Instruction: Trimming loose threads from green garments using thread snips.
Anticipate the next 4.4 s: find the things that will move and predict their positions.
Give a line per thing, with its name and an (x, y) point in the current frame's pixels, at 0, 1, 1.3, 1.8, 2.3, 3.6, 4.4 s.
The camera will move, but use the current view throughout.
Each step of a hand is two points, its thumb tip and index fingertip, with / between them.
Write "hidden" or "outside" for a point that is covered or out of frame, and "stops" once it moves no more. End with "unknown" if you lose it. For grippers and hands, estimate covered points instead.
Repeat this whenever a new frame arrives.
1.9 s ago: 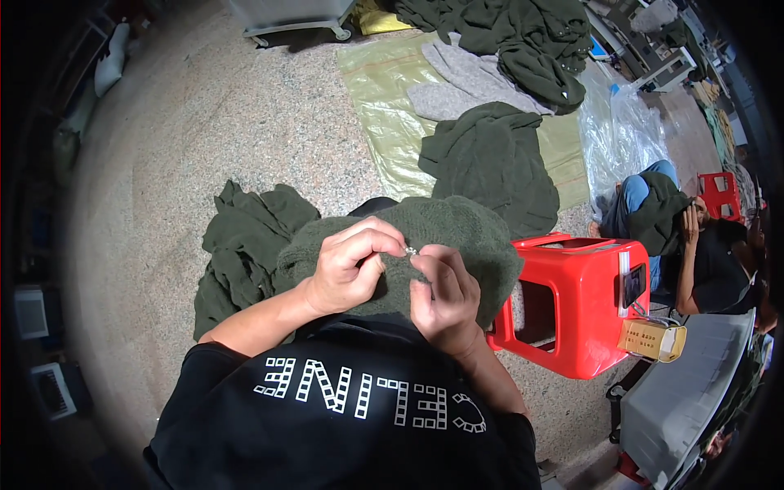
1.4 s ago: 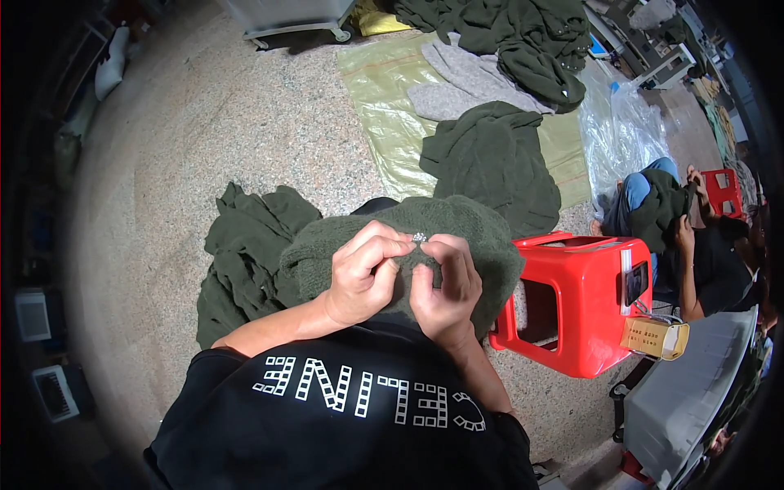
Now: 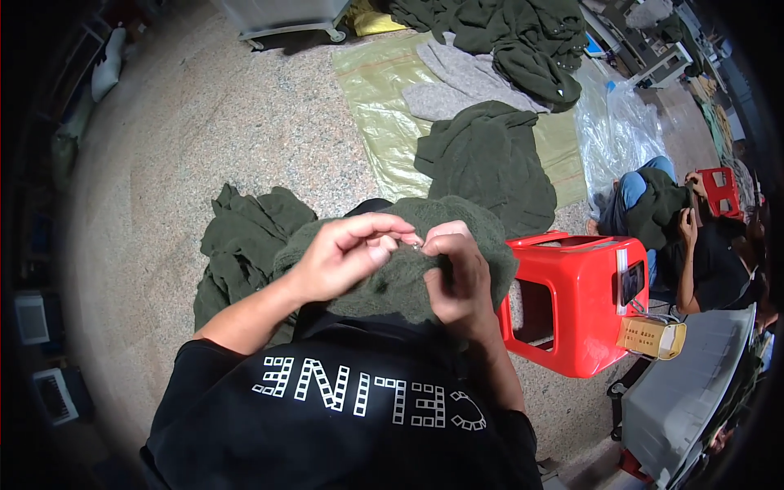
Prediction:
left hand: (385, 249)/(405, 236) (401, 259)/(407, 263) (405, 259)/(413, 261) (400, 254)/(404, 251) (400, 248)/(409, 246) (333, 210)/(358, 204) (333, 287)/(353, 274)
right hand: (434, 267)/(430, 249) (422, 283)/(417, 273) (425, 281)/(420, 272) (437, 273)/(422, 248) (434, 268)/(424, 251) (508, 255)/(510, 239) (481, 237)/(482, 222)

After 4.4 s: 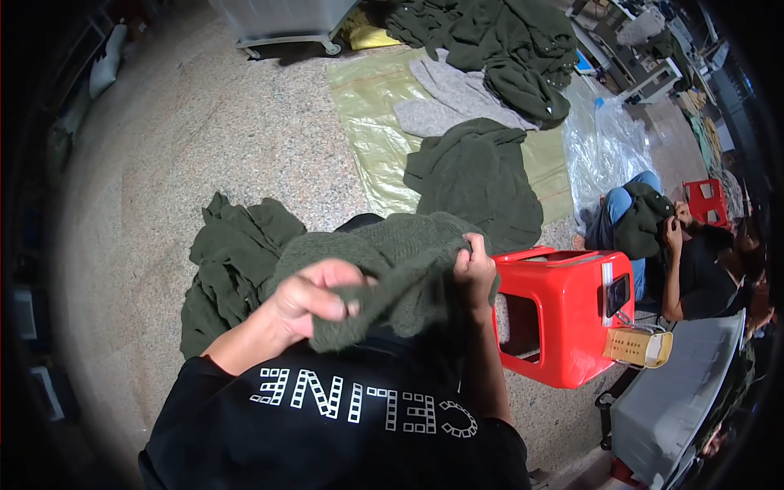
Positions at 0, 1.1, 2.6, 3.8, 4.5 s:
dark green knit cardigan: (392, 269) (399, 266) (395, 267) (445, 275) (398, 272)
left hand: (328, 297)/(348, 285) (401, 271)/(407, 256) (382, 272)/(391, 262) (381, 262)/(386, 257) (386, 245)/(393, 241)
right hand: (469, 253)/(470, 237) (413, 284)/(416, 275) (416, 288)/(411, 276) (411, 279)/(406, 264) (418, 289)/(408, 278)

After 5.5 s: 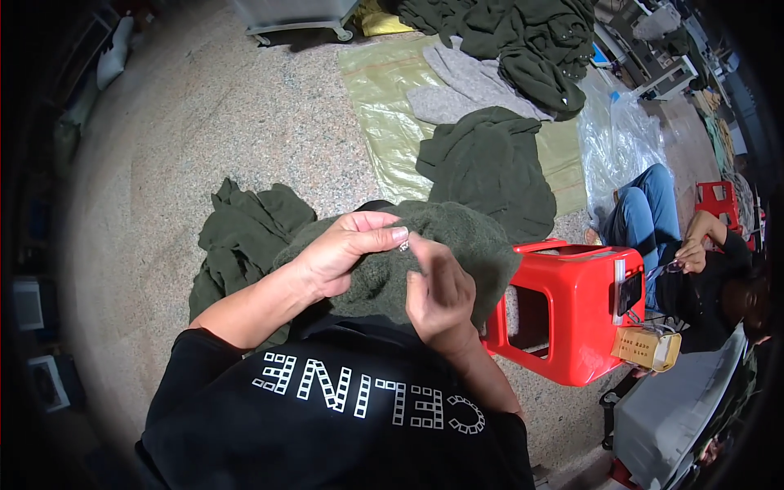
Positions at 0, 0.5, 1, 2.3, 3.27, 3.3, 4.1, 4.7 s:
left hand: (397, 234)/(407, 229) (400, 245)/(411, 235) (396, 256)/(405, 243) (391, 266)/(398, 255) (393, 265)/(399, 251) (392, 265)/(400, 250) (387, 252)/(405, 245) (382, 260)/(409, 253)
right hand: (421, 267)/(414, 246) (425, 274)/(420, 254) (424, 274)/(415, 259) (422, 285)/(419, 268) (432, 273)/(425, 259) (433, 273)/(426, 256) (433, 269)/(432, 253) (431, 278)/(425, 266)

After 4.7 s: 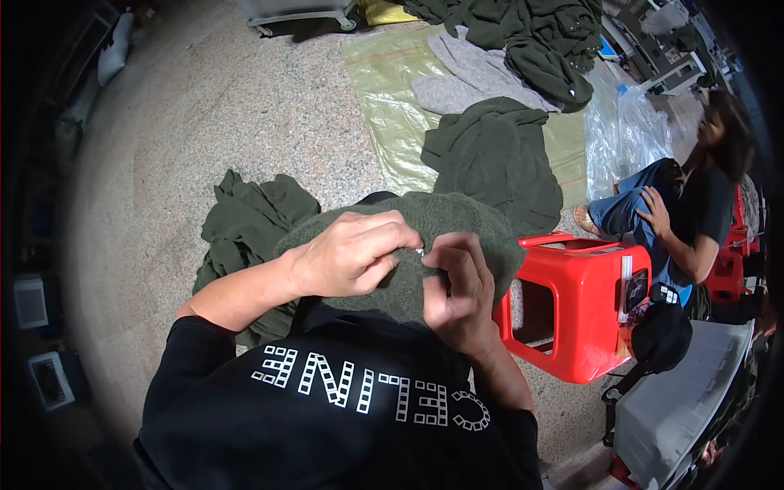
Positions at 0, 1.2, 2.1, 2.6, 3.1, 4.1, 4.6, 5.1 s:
left hand: (385, 254)/(414, 247) (397, 247)/(411, 240) (399, 237)/(413, 232) (398, 241)/(416, 229) (395, 229)/(404, 217) (372, 259)/(394, 253) (363, 268)/(390, 257) (407, 242)/(415, 233)
right hand: (436, 273)/(430, 261) (430, 248)/(427, 244) (434, 240)/(431, 238) (431, 252)/(431, 238) (436, 264)/(442, 244) (530, 248)/(532, 226) (496, 236)/(494, 212) (421, 281)/(422, 269)

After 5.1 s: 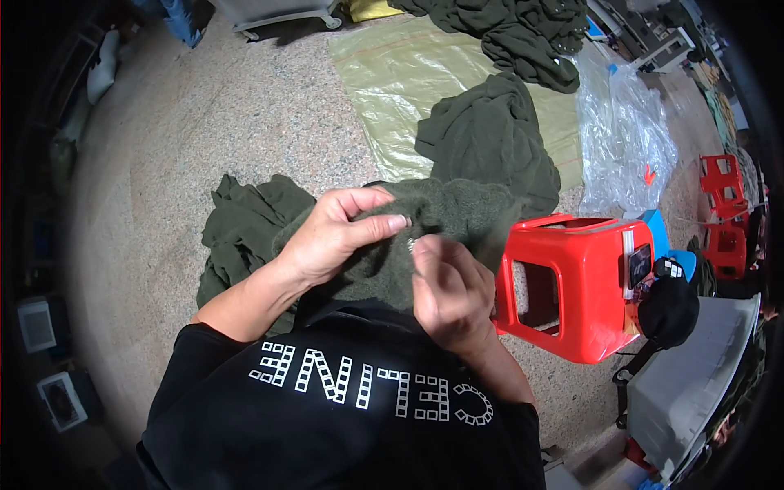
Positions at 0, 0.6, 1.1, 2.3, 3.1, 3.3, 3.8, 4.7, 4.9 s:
left hand: (397, 224)/(405, 216) (402, 242)/(409, 230) (382, 247)/(398, 236) (315, 184)/(322, 173) (364, 236)/(388, 227) (360, 273)/(393, 261) (405, 229)/(413, 228) (404, 240)/(415, 233) (403, 242)/(414, 232)
right hand: (415, 263)/(414, 250) (417, 255)/(418, 247) (421, 257)/(417, 237) (493, 250)/(489, 239) (487, 226)/(493, 222) (481, 222)/(482, 212) (420, 258)/(422, 247) stops

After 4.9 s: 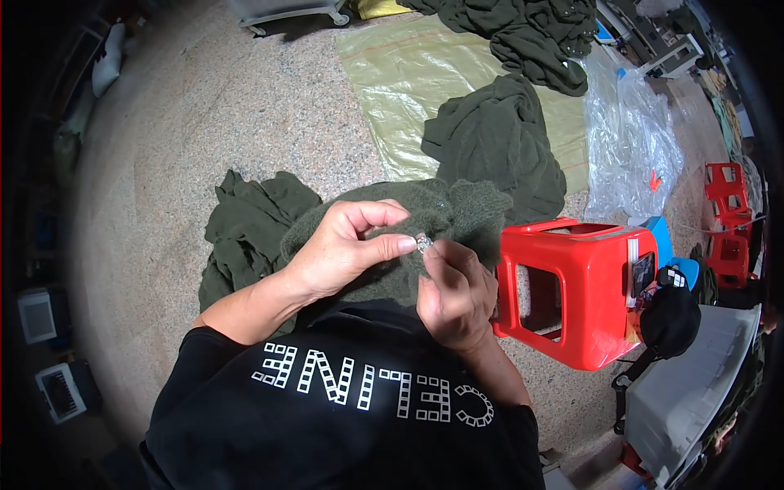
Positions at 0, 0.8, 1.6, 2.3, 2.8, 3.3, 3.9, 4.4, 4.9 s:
dark green knit cardigan: (402, 238) (403, 238) (400, 252) (194, 165) (272, 229) stops
dark green knit cardigan: (496, 140) (496, 140) (496, 140) (496, 140) (513, 139) (553, 115) (583, 64) outside (601, 195)
left hand: (411, 247)/(422, 237) (379, 254)/(403, 251) (420, 226)/(427, 176) (131, 263)/(125, 264) (273, 237)/(273, 234) (448, 104)/(455, 90) (418, 17)/outside unknown
right hand: (424, 262)/(428, 248) (427, 269)/(420, 250) (363, 311)/(355, 308) (499, 205)/(499, 198) (475, 164)/(479, 170) (480, 134)/(487, 91) unknown

